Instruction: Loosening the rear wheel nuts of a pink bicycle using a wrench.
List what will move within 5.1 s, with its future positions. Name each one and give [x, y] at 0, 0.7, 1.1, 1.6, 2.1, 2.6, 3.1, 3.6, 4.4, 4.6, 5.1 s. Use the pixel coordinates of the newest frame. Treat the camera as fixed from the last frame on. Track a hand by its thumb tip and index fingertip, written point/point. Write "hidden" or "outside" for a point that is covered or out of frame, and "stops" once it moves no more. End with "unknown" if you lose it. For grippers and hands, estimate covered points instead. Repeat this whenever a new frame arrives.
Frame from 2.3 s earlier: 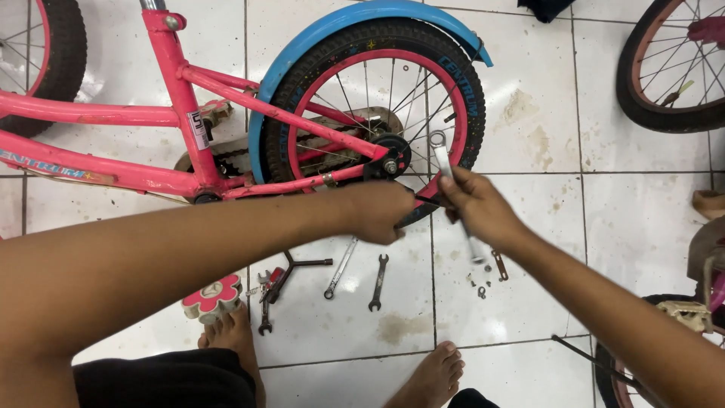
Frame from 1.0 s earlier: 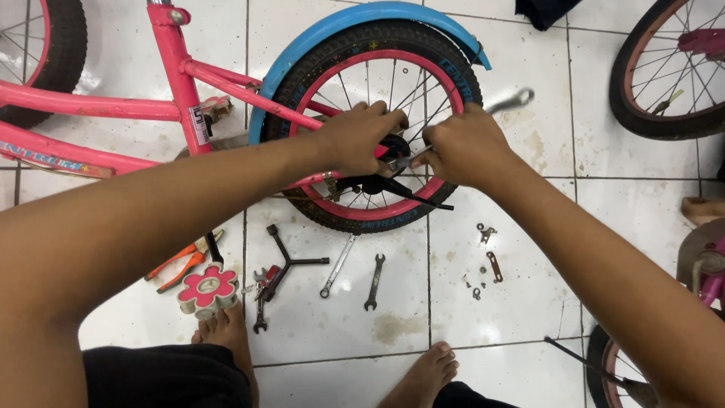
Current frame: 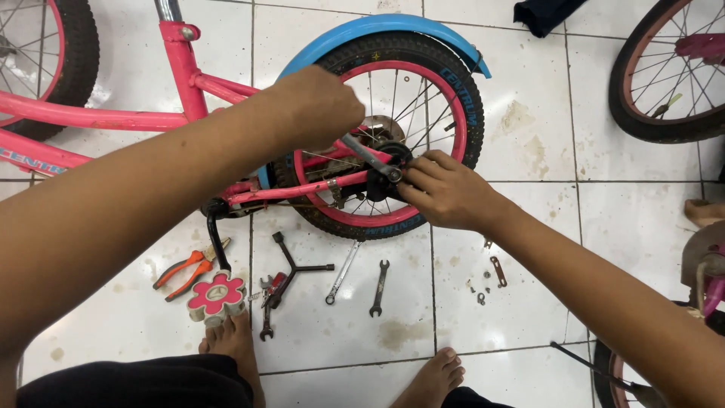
long silver ring wrench: [340, 135] [365, 226] [400, 231] [462, 182] [426, 106] [378, 164] [338, 210] [400, 231] [460, 191] [460, 150] [379, 108]
left hand: [321, 127]/[320, 127] [358, 250]/[356, 253] [393, 263]/[387, 264] [386, 154]/[408, 125] [403, 105]/[474, 92] [345, 116]/[331, 126] [323, 230]/[316, 232] [417, 248]/[411, 256] [447, 159]/[460, 145] [439, 147]/[464, 115] [382, 138]/[393, 131]
right hand: [409, 190]/[401, 183] [390, 223]/[385, 222] [397, 216]/[391, 215] [443, 184]/[442, 180] [409, 131]/[409, 126] [381, 167]/[370, 169] [427, 221]/[414, 230] [396, 271]/[391, 235] [478, 198]/[475, 198] [486, 147]/[491, 134] [398, 123]/[416, 50]

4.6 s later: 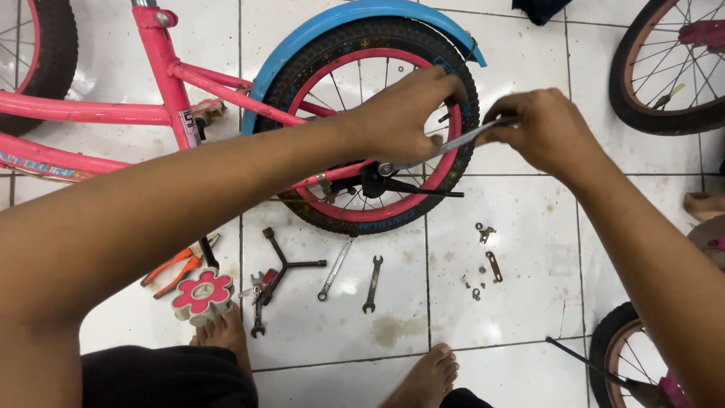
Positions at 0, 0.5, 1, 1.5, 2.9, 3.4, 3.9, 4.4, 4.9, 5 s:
long silver ring wrench: [455, 143] [367, 99] [320, 138] [331, 197] [454, 173] [410, 88] [328, 190] [372, 232] [466, 137] [455, 113]
left hand: [432, 142]/[458, 107] [372, 132]/[383, 125] [380, 146]/[369, 147] [325, 202]/[315, 205] [382, 163]/[386, 139] [337, 28]/[353, 42] [332, 89]/[353, 79] [391, 207]/[381, 212] [423, 149]/[464, 132] [418, 142]/[473, 126]
right hand: [483, 140]/[488, 126] [388, 116]/[405, 36] [367, 175]/[362, 168] [373, 190]/[368, 159] [490, 174]/[498, 178] [405, 41]/[420, 23] [289, 210]/[282, 200] [371, 263]/[374, 262] [482, 186]/[489, 168] [489, 177]/[500, 158]

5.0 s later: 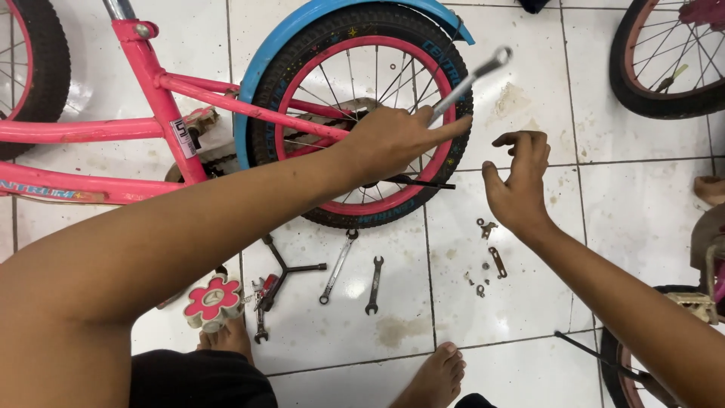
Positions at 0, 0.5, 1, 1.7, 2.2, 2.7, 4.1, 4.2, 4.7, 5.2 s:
long silver ring wrench: [444, 103] [354, 89] [395, 123] [444, 166] [319, 110] [412, 210] [455, 167] [457, 152] [338, 202] [460, 162]
left hand: [409, 136]/[464, 116] [370, 130]/[365, 127] [362, 194]/[357, 190] [422, 161]/[400, 192] [430, 101]/[454, 72] [391, 193]/[399, 196] [367, 153]/[404, 165] [371, 135]/[415, 139] [406, 133]/[444, 91] [396, 126]/[423, 84]
right hand: [485, 167]/[496, 147] [455, 164]/[453, 146] [402, 241]/[394, 240] [440, 154]/[424, 176] [357, 144]/[351, 142] [423, 232]/[416, 224] [437, 187]/[427, 193] [423, 156]/[429, 186] [357, 205]/[333, 176] [445, 169]/[427, 185]

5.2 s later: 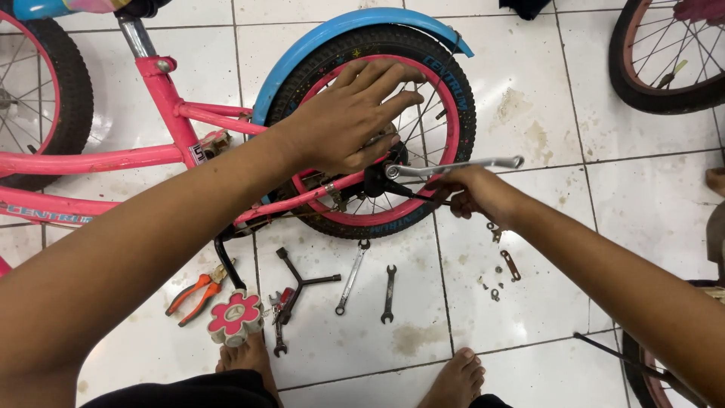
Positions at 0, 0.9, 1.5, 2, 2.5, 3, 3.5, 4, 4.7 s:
long silver ring wrench: [455, 168] [417, 221] [385, 97] [421, 223] [424, 219] [448, 210] [433, 242] [390, 264] [390, 268]
left hand: [391, 136]/[414, 97] [368, 139]/[388, 93] [356, 132]/[384, 86] [349, 149]/[371, 127] [385, 175]/[396, 172] [395, 184]/[406, 170] [398, 248]/[421, 230] [359, 270]/[361, 272] [365, 255]/[359, 250]
right hand: [441, 176]/[425, 192] [410, 237]/[405, 234] [386, 158]/[401, 165] [421, 230]/[418, 228] [403, 226]/[418, 199] [437, 206]/[436, 211] [443, 255]/[437, 247] [424, 267]/[415, 264] [371, 177]/[383, 161]

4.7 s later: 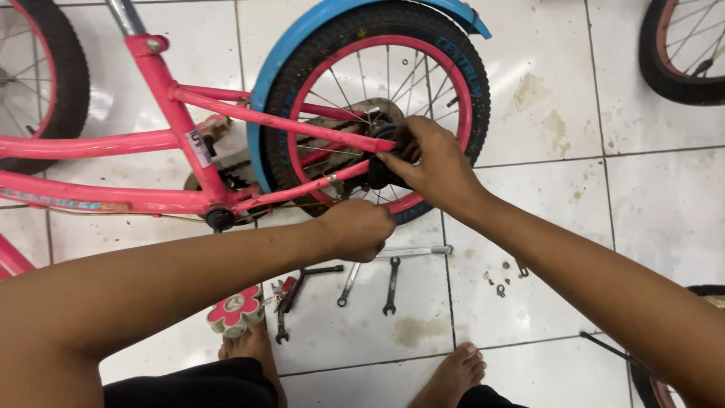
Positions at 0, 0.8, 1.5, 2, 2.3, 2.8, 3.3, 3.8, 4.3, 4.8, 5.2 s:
silver axle nut: hidden hidden [389, 159] [389, 157] [387, 158] [389, 155] [390, 157] [391, 159] [400, 162] [408, 165] [415, 168]
left hand: [376, 239]/[370, 234] [383, 177]/[383, 146] [381, 176]/[382, 146] [382, 175]/[382, 145] [381, 176]/[380, 145] [382, 176]/[380, 147] [382, 176]/[380, 145] [382, 177]/[381, 146] [381, 175]/[380, 146] [382, 176]/[381, 145] [383, 175]/[388, 131]
right hand: [385, 158]/[399, 141] [392, 162]/[412, 165] [391, 162]/[411, 175] [395, 166]/[404, 170] [391, 165]/[406, 167] [392, 163]/[410, 177] [393, 165]/[413, 177] [396, 171]/[412, 167] [395, 174]/[413, 164] [398, 174]/[403, 159] [424, 176]/[421, 154]

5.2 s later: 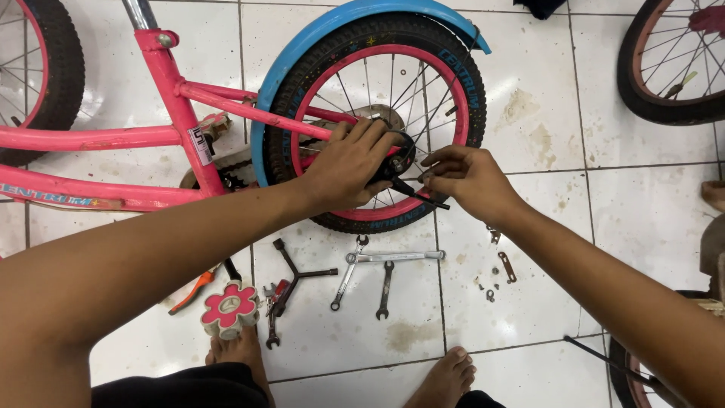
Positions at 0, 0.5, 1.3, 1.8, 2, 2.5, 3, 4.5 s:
silver axle nut: [424, 177] [443, 210] [458, 241] [451, 255] stops
small chain adjuster eye bolt: [491, 229] [491, 229] [491, 229] [475, 229] [472, 207] [412, 168] [403, 168] hidden
left hand: [387, 183]/[395, 141] [444, 225]/[451, 209] [389, 276]/[411, 260] [401, 268]/[418, 259] [432, 241]/[443, 241] [384, 197]/[403, 127] [376, 200]/[388, 131] [389, 166]/[383, 155]
right hand: [429, 186]/[425, 164] [446, 220]/[446, 195] [456, 246]/[453, 237] [461, 238]/[460, 232] [469, 211]/[464, 205] [414, 154]/[413, 164] [417, 162]/[416, 169] [395, 170]/[399, 166]

